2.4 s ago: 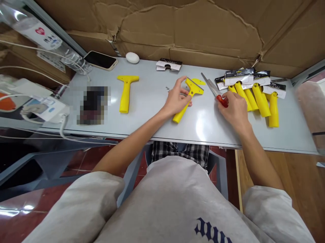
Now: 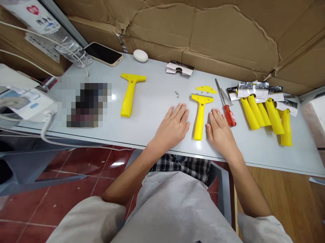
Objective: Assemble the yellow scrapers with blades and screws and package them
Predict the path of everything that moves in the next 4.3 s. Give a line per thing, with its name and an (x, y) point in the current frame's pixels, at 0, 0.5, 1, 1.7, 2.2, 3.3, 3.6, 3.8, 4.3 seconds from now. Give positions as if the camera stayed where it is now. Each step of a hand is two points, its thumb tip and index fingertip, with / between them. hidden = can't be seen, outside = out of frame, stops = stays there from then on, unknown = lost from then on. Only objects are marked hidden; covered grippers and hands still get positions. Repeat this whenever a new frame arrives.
thin metal scraper blade: (202, 95) (202, 95) (202, 95) (211, 86) (204, 93) (201, 98) stops
left hand: (187, 122)/(188, 110) (186, 112)/(182, 116) unknown

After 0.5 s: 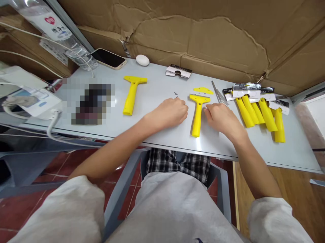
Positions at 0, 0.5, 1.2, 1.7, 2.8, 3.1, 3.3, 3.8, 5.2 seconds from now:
thin metal scraper blade: (200, 95) (200, 95) (207, 86) (201, 93) (199, 98) stops
right hand: (208, 110)/(208, 116) (201, 108)/(205, 104) (199, 106)/(201, 96) (212, 96)/(209, 90) (215, 95)/(212, 96) (218, 99)/(214, 100) (215, 99)/(212, 100) (209, 102)/(206, 103) (213, 105)/(203, 107)

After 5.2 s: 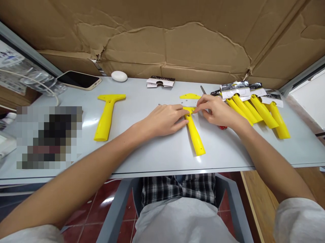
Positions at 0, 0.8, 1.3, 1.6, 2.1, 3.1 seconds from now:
red-handled screwdriver: (215, 111) (215, 111) (215, 111) (215, 111) (215, 111) (222, 108)
left hand: (184, 120)/(186, 116) (185, 121)/(189, 116) (184, 121)/(188, 116) (185, 121)/(189, 116) (184, 121)/(188, 116) (154, 103)/(161, 102)
right hand: (204, 110)/(194, 115) (203, 109)/(191, 112) (203, 109)/(191, 111) (202, 110)/(190, 111) (202, 108)/(191, 109) (218, 103)/(213, 98)

